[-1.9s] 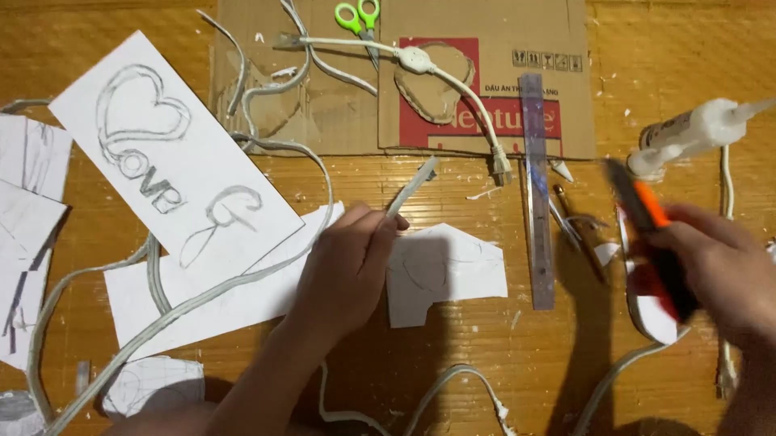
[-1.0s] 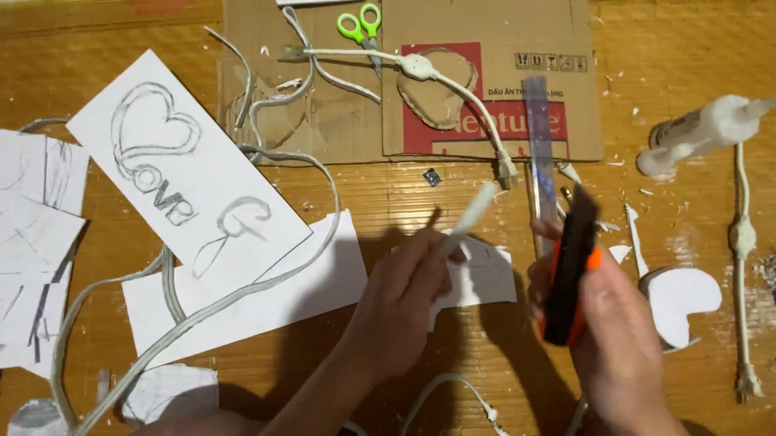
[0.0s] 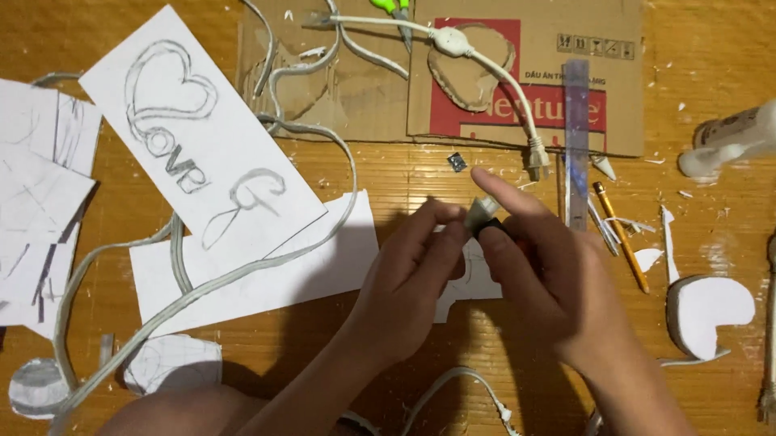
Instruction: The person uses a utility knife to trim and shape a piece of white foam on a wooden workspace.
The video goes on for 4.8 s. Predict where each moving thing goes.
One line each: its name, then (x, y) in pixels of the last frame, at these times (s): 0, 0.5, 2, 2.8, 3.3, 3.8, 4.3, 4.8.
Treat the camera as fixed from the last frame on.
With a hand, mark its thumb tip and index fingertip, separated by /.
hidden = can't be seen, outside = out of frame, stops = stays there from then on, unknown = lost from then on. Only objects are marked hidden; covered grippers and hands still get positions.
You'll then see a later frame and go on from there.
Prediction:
orange and black utility knife: (492, 231) (467, 244) (484, 244) (470, 250) (498, 271) (530, 343) (548, 297) (534, 293)
flat grey-white electrical cable: (458, 371) (457, 370) (458, 370) (465, 359) (472, 362) (490, 372) stops
left hand: (456, 233)/(475, 231) (434, 221)/(444, 257) (438, 228)/(447, 233) (441, 228)/(445, 220) (448, 231)/(474, 221) (480, 317)/(493, 288) (498, 306)/(512, 256) (493, 288)/(503, 248)
right hand: (492, 241)/(481, 177) (473, 243)/(444, 228) (460, 250)/(460, 248) (462, 275)/(461, 259) (475, 284)/(468, 226) (514, 365)/(511, 295) (544, 314)/(530, 230) (516, 314)/(523, 228)

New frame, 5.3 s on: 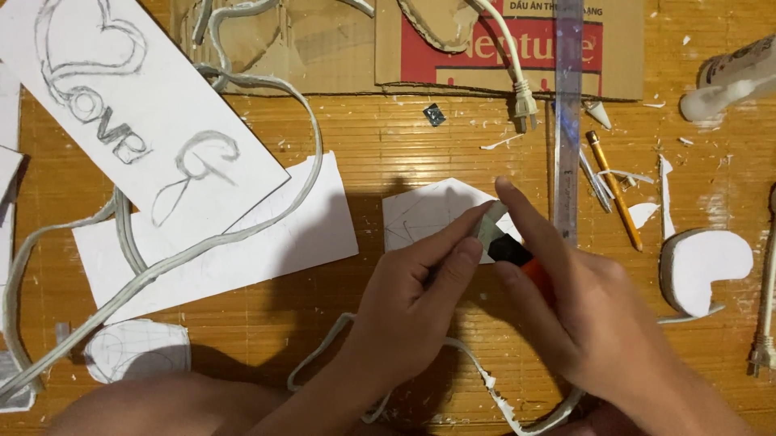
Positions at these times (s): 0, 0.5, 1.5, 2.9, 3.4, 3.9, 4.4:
left hand: (473, 255)/(488, 217) (468, 253)/(482, 225) (470, 253)/(480, 224) (479, 270)/(497, 227) (477, 268)/(506, 226) (473, 262)/(503, 231) (471, 259)/(504, 242)
right hand: (499, 281)/(504, 187) (496, 278)/(498, 192) (491, 276)/(495, 193) (495, 281)/(495, 194) (494, 282)/(487, 197) stops

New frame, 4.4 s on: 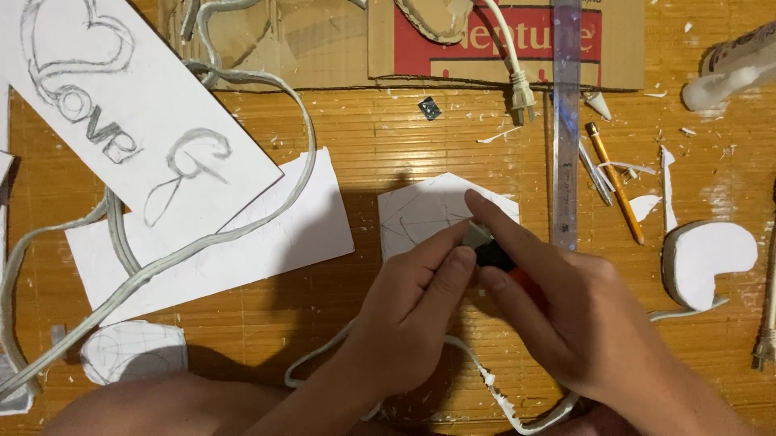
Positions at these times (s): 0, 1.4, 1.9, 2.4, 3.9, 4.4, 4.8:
orange and black utility knife: (503, 263) (506, 264) (516, 269) (513, 267) (511, 269) (515, 276) (509, 288)
left hand: (467, 260)/(500, 242) (466, 257)/(502, 230) (475, 262)/(513, 234) (471, 258)/(508, 231) (470, 257)/(504, 231) (474, 264)/(513, 253) (471, 262)/(508, 234)
right hand: (488, 285)/(480, 195) (494, 288)/(481, 195) (496, 288)/(486, 184) (491, 285)/(486, 184) (490, 288)/(487, 190) (489, 295)/(486, 189) (486, 316)/(481, 192)

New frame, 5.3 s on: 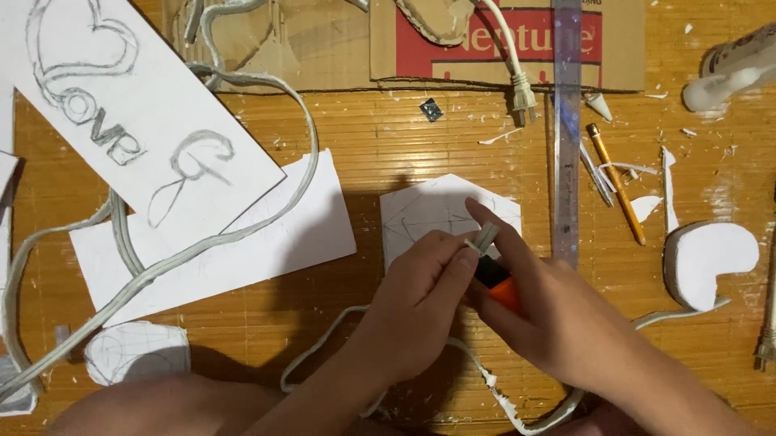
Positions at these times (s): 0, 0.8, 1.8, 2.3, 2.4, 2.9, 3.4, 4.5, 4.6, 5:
left hand: (467, 260)/(486, 258) (472, 265)/(497, 252) (477, 268)/(484, 262) (474, 267)/(493, 253) (473, 267)/(492, 256) (473, 267)/(489, 256) (474, 266)/(489, 251) (478, 264)/(485, 262) (480, 263)/(487, 260) (484, 270)/(496, 243)
right hand: (480, 304)/(470, 202) (477, 300)/(472, 225) (485, 302)/(467, 220) (484, 300)/(468, 214) (484, 301)/(469, 217) (482, 297)/(470, 218) (481, 298)/(466, 232) (481, 297)/(471, 241) (481, 294)/(473, 238) (482, 300)/(486, 280)

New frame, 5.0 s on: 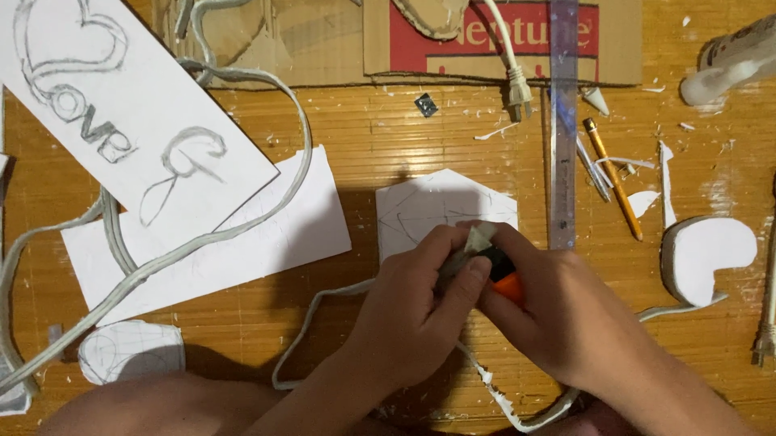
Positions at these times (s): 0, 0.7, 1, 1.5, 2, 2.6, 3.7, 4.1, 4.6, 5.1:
orange and black utility knife: (504, 275) (501, 271) (508, 266) (510, 266) (500, 275) (512, 268) (569, 238) (586, 213) (519, 223) (522, 243)
flat grey-white electrical cable: (464, 350) (459, 344) (460, 344) (458, 343) (463, 345) (466, 345) (446, 346) (458, 352) (455, 349) (450, 342)
left hand: (479, 271)/(491, 242) (463, 266)/(492, 229) (465, 259)/(488, 234) (472, 262)/(487, 237) (470, 264)/(477, 267) (477, 266)/(483, 254) (460, 243)/(484, 246) (488, 272)/(526, 245) (467, 240)/(487, 193) (467, 240)/(489, 191)
right hand: (478, 300)/(481, 280) (480, 291)/(479, 200) (486, 289)/(476, 200) (488, 291)/(469, 208) (478, 298)/(468, 214) (487, 294)/(466, 212) (507, 252)/(500, 236) (540, 212)/(532, 223) (530, 243)/(508, 256) (503, 253)/(500, 218)

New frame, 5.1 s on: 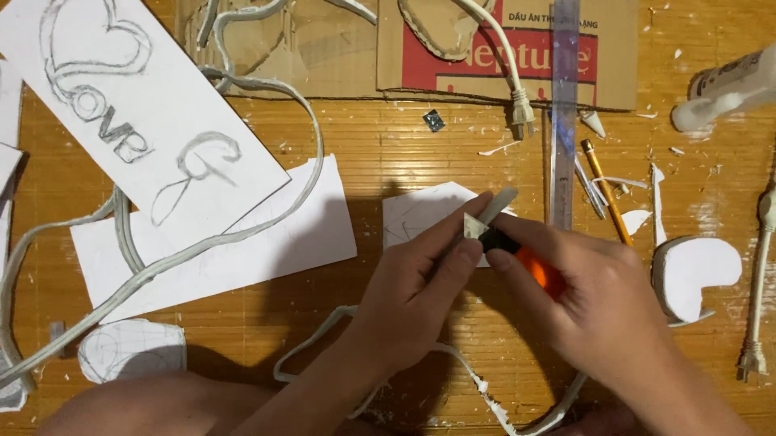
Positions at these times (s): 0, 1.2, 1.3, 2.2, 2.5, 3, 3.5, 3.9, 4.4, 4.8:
orange and black utility knife: (521, 257) (512, 254) (513, 255) (518, 256) (516, 257) (514, 256) (509, 254) (507, 255) (525, 243) (568, 255)
left hand: (470, 253)/(491, 206) (469, 250)/(492, 216) (472, 249)/(493, 209) (468, 245)/(486, 220) (470, 245)/(482, 214) (467, 244)/(481, 215) (469, 253)/(476, 227) (467, 249)/(478, 242) (467, 249)/(494, 237) (477, 262)/(492, 291)
right hand: (503, 266)/(500, 232) (501, 266)/(495, 232) (499, 268)/(497, 235) (496, 267)/(499, 228) (495, 273)/(499, 227) (496, 265)/(498, 216) (490, 267)/(494, 217) (491, 269)/(495, 223) (519, 251)/(488, 228) (515, 261)/(508, 254)

